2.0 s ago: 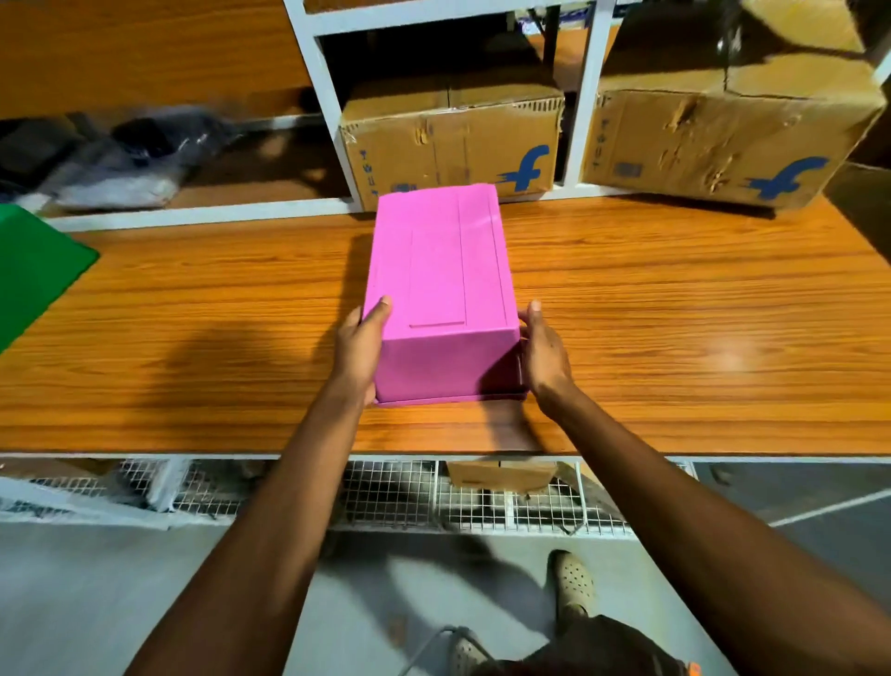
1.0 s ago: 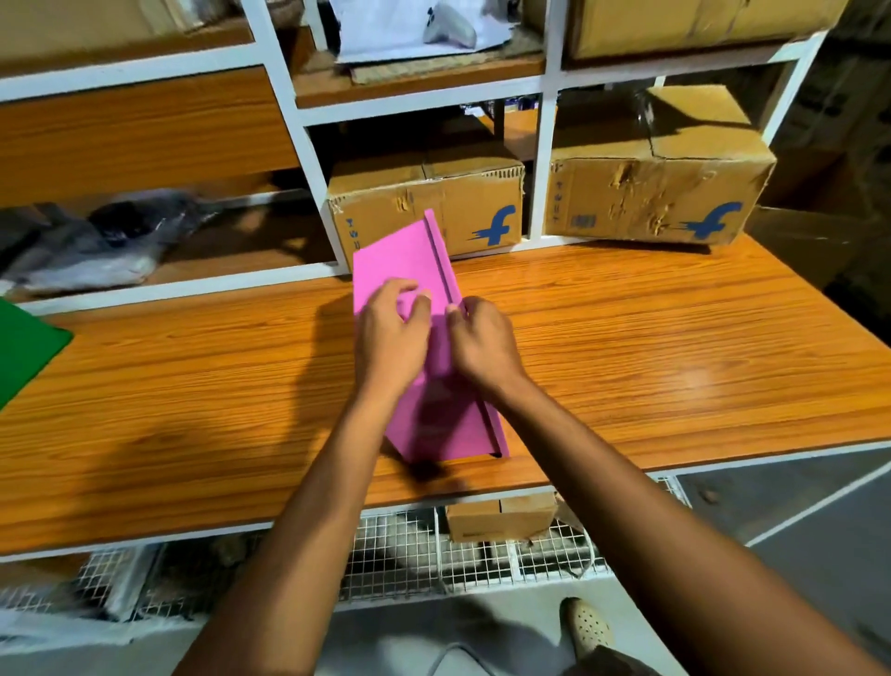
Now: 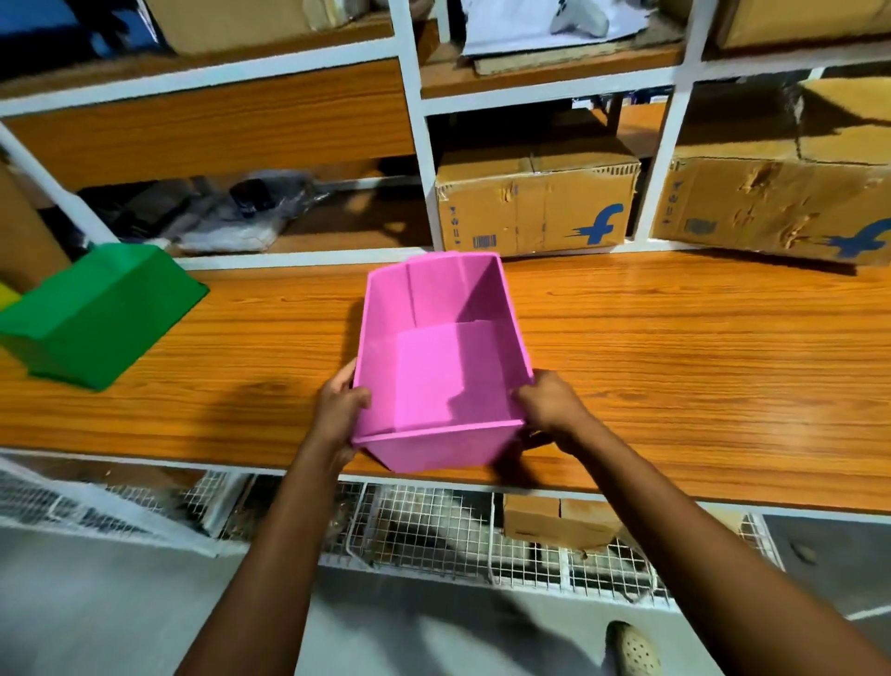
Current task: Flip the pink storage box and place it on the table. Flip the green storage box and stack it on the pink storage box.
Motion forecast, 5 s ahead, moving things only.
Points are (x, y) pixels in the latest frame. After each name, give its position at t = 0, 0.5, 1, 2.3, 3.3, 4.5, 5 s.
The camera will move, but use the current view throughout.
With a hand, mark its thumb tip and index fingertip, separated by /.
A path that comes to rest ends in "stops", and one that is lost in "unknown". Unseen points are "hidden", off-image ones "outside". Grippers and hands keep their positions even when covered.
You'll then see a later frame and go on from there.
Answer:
pink storage box: (441, 362) (444, 347) (598, 353) outside outside outside outside
left hand: (371, 405)/(374, 363) (384, 405)/(362, 378) (521, 450)/(492, 399) outside outside/(876, 267) outside outside
right hand: (518, 396)/(519, 393) (524, 405)/(512, 396) (696, 440)/(684, 421) outside outside outside outside

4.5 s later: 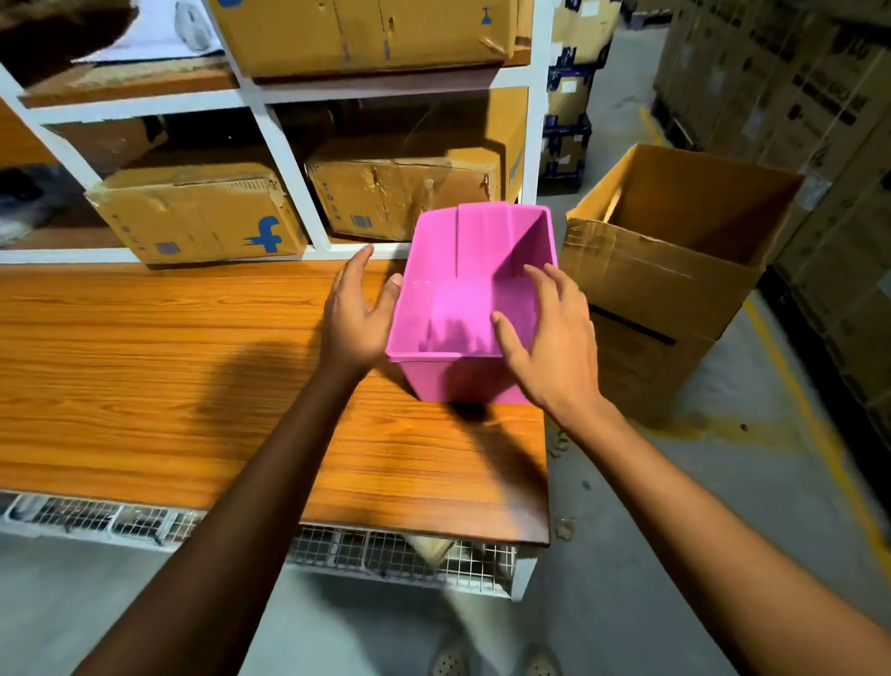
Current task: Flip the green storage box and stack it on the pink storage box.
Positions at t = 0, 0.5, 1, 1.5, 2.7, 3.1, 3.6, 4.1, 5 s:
left hand: (394, 275)/(369, 247) (98, 499)/(48, 449) outside outside outside outside outside outside outside
right hand: (499, 314)/(529, 269) (211, 473)/(259, 391) outside outside outside outside outside outside outside

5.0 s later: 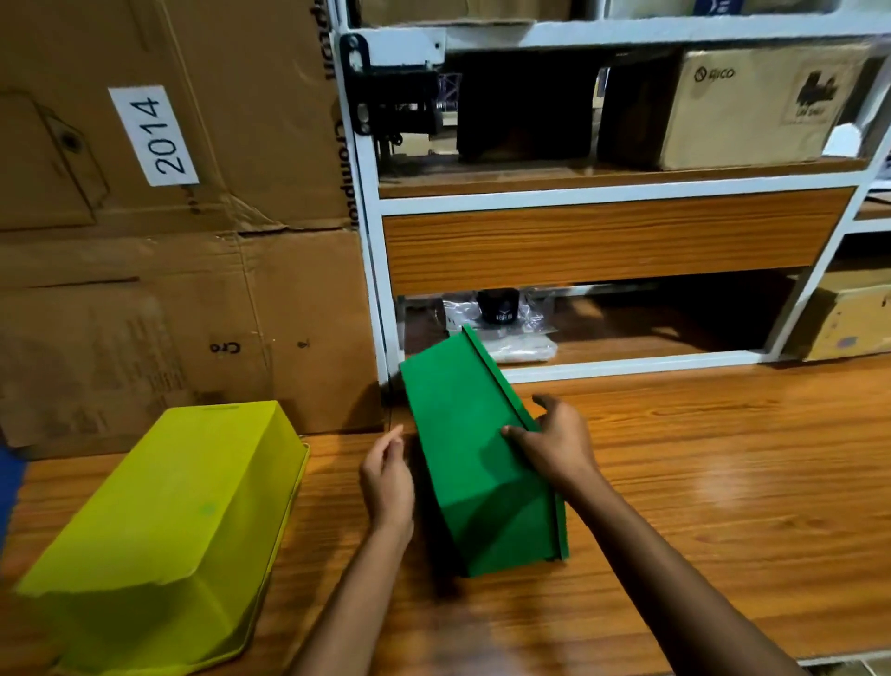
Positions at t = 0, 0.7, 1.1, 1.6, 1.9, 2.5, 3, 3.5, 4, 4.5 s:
green storage box: (484, 453) (444, 461) (456, 453) (684, 434) outside outside outside outside outside outside
left hand: (400, 442)/(410, 430) (379, 474)/(392, 471) (392, 474)/(404, 458) (595, 453)/(589, 444) (803, 496)/(810, 500) outside outside outside outside outside
right hand: (498, 428)/(531, 403) (486, 482)/(520, 463) (530, 498)/(528, 482) (789, 556)/(786, 529) outside outside outside outside outside outside

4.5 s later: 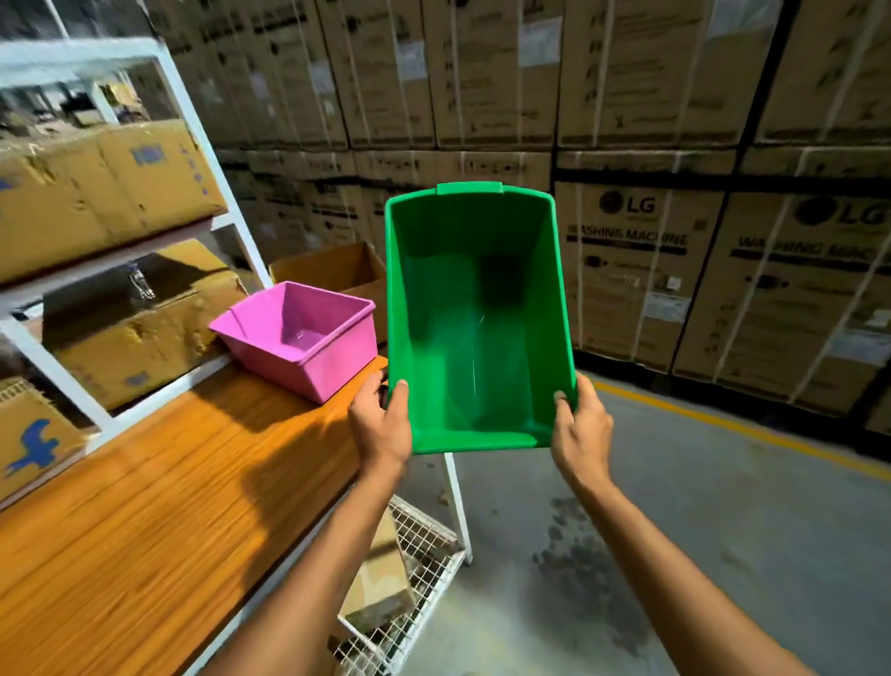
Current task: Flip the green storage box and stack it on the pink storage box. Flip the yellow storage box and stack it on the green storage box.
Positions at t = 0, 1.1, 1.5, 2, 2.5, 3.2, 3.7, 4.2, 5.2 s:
green storage box: (477, 321) (327, 228) (361, 248) (325, 240) (305, 263) (305, 297) (311, 291) (311, 291) hidden
left hand: (402, 381)/(404, 373) (267, 258)/(265, 251) (283, 219)/(278, 213) (257, 219)/(217, 202) (269, 286)/(263, 276) (276, 334)/(270, 327) (293, 295)/(259, 286) (332, 409)/(300, 410) outside
right hand: (563, 396)/(559, 370) (379, 232)/(387, 211) (347, 199)/(317, 171) (348, 206)/(351, 207) (345, 245)/(347, 250) (349, 285)/(351, 287) (351, 263)/(344, 254) (367, 359)/(350, 356) outside

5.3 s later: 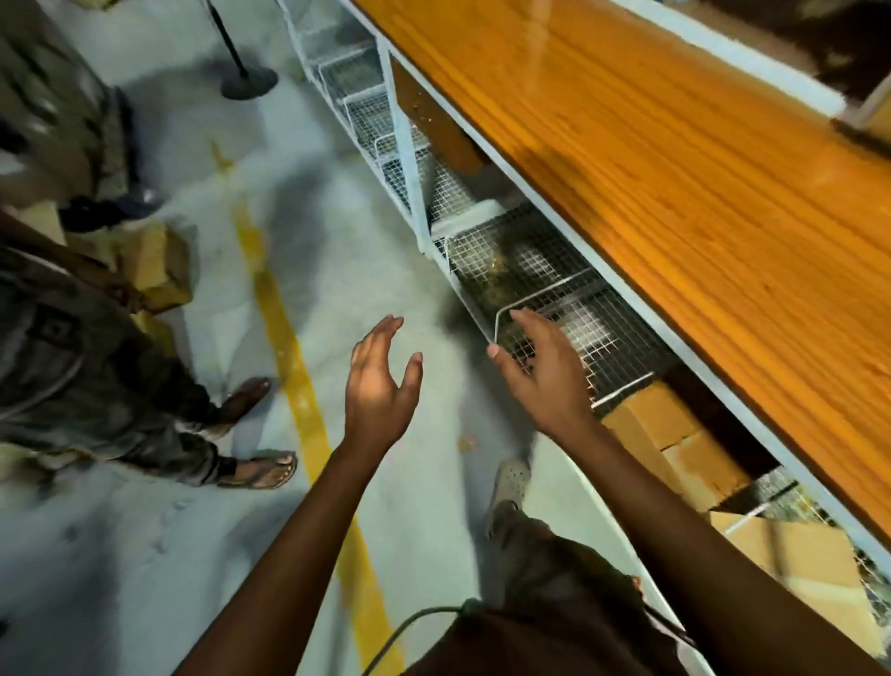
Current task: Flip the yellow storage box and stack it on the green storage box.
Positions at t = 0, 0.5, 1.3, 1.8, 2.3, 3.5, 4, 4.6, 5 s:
left hand: (413, 354)/(399, 322) (335, 168)/(317, 150) (234, 13)/(228, 5) outside outside outside outside outside outside
right hand: (494, 347)/(512, 313) (392, 154)/(405, 141) (273, 4)/outside outside outside outside outside outside outside

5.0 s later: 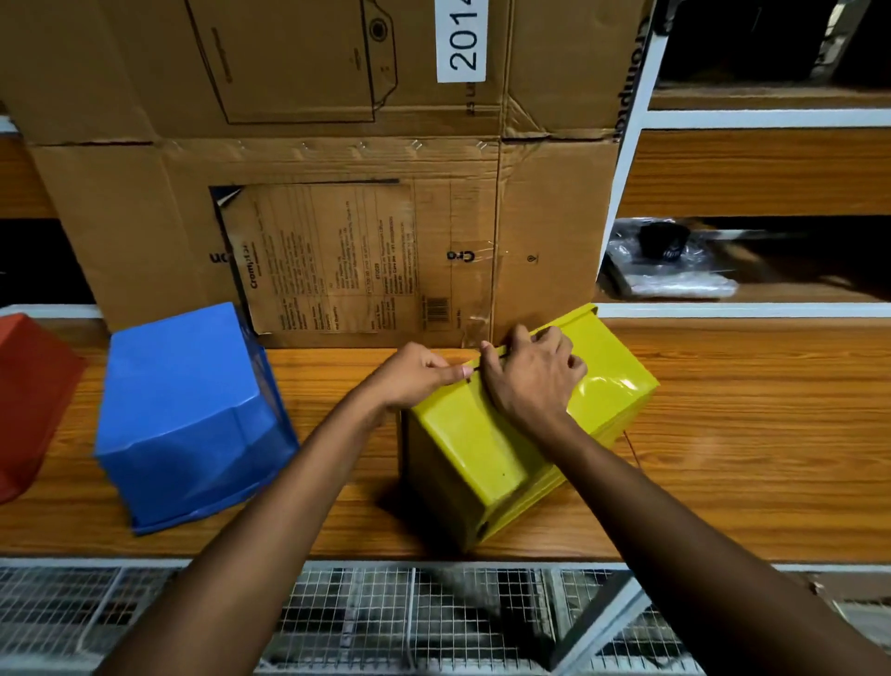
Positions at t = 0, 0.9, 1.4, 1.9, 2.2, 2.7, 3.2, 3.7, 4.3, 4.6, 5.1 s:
yellow storage box: (518, 425) (614, 455) (768, 487) outside outside outside outside outside outside outside outside
left hand: (471, 365)/(452, 393) (537, 435)/(544, 419) (672, 445)/(678, 408) outside outside outside outside outside outside outside outside
right hand: (487, 342)/(513, 348) (698, 397)/(698, 371) outside outside outside outside outside unknown

